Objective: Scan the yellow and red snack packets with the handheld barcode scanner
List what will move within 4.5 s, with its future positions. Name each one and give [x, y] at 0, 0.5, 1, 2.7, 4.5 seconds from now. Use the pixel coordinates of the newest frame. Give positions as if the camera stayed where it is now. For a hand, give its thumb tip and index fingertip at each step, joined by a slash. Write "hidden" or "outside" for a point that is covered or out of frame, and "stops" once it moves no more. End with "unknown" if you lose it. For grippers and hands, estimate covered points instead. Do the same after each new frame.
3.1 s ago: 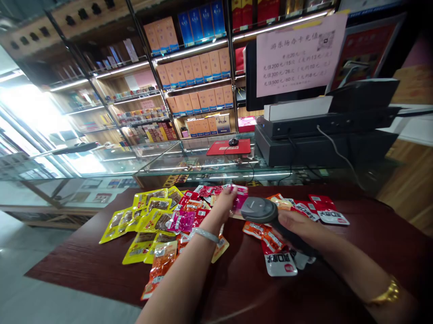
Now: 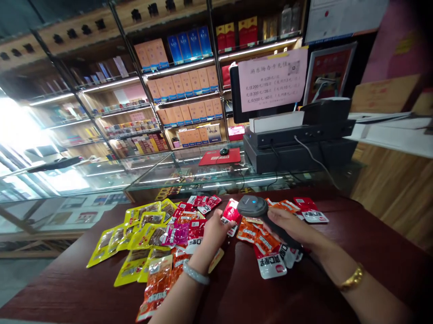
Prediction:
handheld barcode scanner: [261, 213] [249, 221] [236, 228] hidden [261, 240]
left hand: [232, 222]/[224, 217] [241, 210]/[236, 206] [226, 224]/[227, 213] [221, 201]/[222, 203] [237, 226]/[233, 211]

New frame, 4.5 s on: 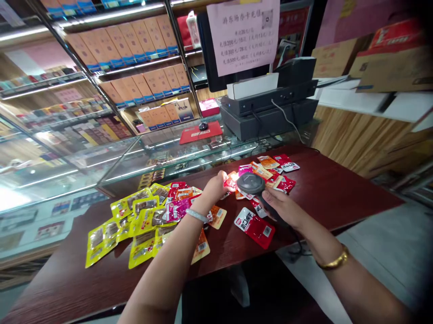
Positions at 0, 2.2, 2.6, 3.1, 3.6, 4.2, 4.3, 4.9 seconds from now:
handheld barcode scanner: [257, 190] [261, 207] [260, 207] [267, 210] [262, 226] [270, 224] [269, 224] [246, 235]
red and white snack packet: [254, 227] [254, 227] [254, 227] [254, 227] [215, 205] [244, 187] [260, 202] [260, 202]
small orange snack packet: [216, 216] hidden [232, 198] [255, 184] stops
right hand: [262, 191]/[262, 201] [266, 211]/[265, 219] [266, 210]/[263, 219] [271, 213]/[271, 223] [267, 231]/[265, 238] [275, 230]/[270, 239] [273, 228]/[267, 236] [248, 238]/[251, 252]

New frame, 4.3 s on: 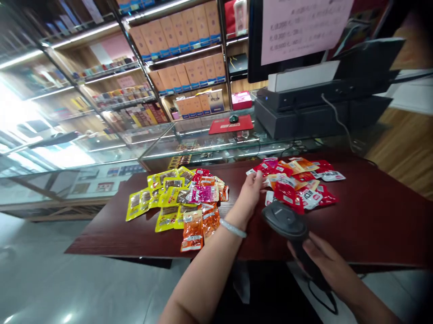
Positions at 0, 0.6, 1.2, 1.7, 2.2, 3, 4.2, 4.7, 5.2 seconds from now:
handheld barcode scanner: [292, 230] [264, 234] [226, 233] [259, 228] [258, 235] [277, 236] [252, 218] [240, 213] [256, 217]
large orange snack packet: [192, 230] [192, 230] [198, 230] [261, 195] [276, 214] [276, 214] hidden hidden hidden
large orange snack packet: [210, 221] [210, 221] [210, 221] [210, 221] [212, 223] [232, 197] [281, 212] stops
magenta snack packet: [201, 193] [201, 193] [201, 193] [201, 193] [201, 193] [201, 193] [201, 193] [210, 199] [249, 182]
left hand: [258, 174]/[261, 177] [194, 236]/[179, 234] [201, 235]/[191, 231] [243, 213]/[235, 190] [219, 229]/[199, 222] [228, 202]/[221, 202] [207, 195]/[199, 187] [210, 203]/[204, 196] [246, 189]/[239, 183]
right hand: [298, 236]/[287, 242] [267, 238]/[266, 252] [228, 239]/[225, 246] [265, 235]/[258, 244] [263, 240]/[261, 253] [284, 243]/[277, 254] [255, 220]/[255, 232] [242, 216]/[242, 226] [261, 221]/[258, 230]

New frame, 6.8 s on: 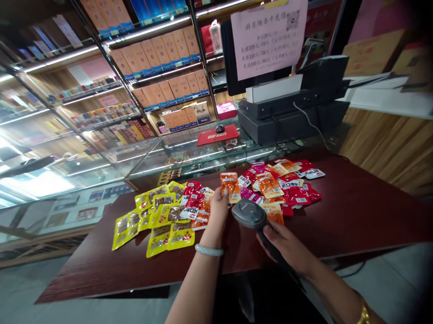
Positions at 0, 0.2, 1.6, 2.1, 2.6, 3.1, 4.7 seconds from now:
handheld barcode scanner: [256, 221] [260, 221] [256, 218] [254, 223] [254, 223] [269, 216] [260, 219]
small orange snack packet: [230, 187] [259, 189] [259, 189] hidden hidden hidden hidden
red and white snack packet: [193, 205] [193, 205] hidden [254, 199] [254, 199] hidden hidden
small orange snack packet: hidden hidden hidden [211, 204] [217, 202] [258, 184] hidden
small orange snack packet: hidden hidden hidden hidden hidden [235, 209] [226, 207]
left hand: [228, 189]/[230, 187] [240, 186]/[239, 180] unknown
right hand: [261, 224]/[260, 236] [264, 225]/[262, 235] [260, 221]/[258, 230] [259, 225]/[259, 237] [257, 225]/[256, 236] [273, 219]/[268, 228] [265, 221]/[263, 233]

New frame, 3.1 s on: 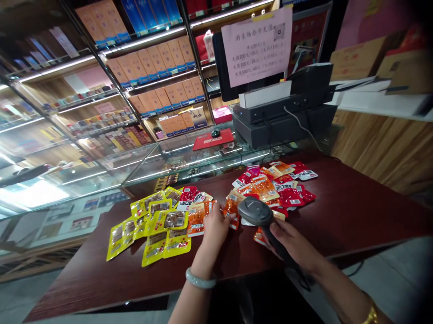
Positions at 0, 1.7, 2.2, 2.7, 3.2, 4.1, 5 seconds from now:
handheld barcode scanner: [262, 220] [255, 222] [273, 219] [275, 221] [268, 223] [249, 232] [248, 228]
small orange snack packet: [231, 213] [222, 212] hidden hidden hidden hidden hidden
small orange snack packet: [197, 219] [197, 219] [197, 219] [197, 219] [197, 219] [217, 204] [266, 201]
left hand: [232, 213]/[225, 207] [222, 222]/[214, 216] [270, 248]/[255, 203] [278, 212]/[273, 194] [251, 216]/[245, 195] [213, 200]/[212, 202] [200, 203]/[187, 196]
right hand: [267, 222]/[263, 231] [258, 225]/[258, 237] [279, 223]/[275, 235] [280, 225]/[275, 233] [273, 228]/[268, 229] [251, 236]/[245, 241] [252, 232]/[250, 237]

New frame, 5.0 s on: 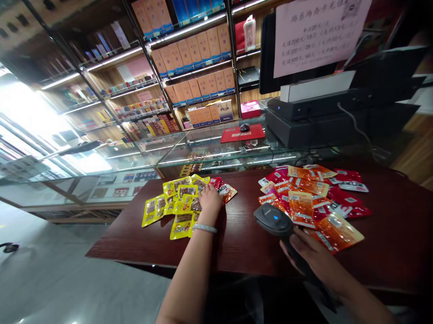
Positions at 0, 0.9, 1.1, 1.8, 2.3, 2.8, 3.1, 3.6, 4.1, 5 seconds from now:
handheld barcode scanner: [281, 228] [281, 226] [291, 222] [292, 225] [295, 227] [299, 231] [290, 231] [292, 230] [301, 216] [291, 222]
red and white snack packet: [215, 184] [249, 194] [250, 195] [250, 208] [249, 205] [284, 195] [284, 195] [284, 195] hidden hidden
red and white snack packet: hidden [225, 186] [225, 186] [225, 186] [225, 186] [225, 186] [225, 186] [232, 180] [263, 197] [297, 194]
left hand: [225, 193]/[213, 184] [240, 194]/[243, 198] [244, 199]/[246, 195] [237, 201]/[234, 195] [237, 197]/[232, 192] [265, 186]/[260, 178] [227, 192]/[218, 192] [230, 188]/[223, 184] [258, 205]/[250, 200] [228, 199]/[218, 194]
right hand: [287, 233]/[280, 238] [286, 231]/[284, 241] [298, 228]/[293, 236] [300, 229]/[296, 240] [303, 232]/[295, 239] [308, 236]/[294, 237] [297, 238]/[287, 240] [299, 235]/[292, 241] [312, 220]/[302, 233] [298, 228]/[293, 237]

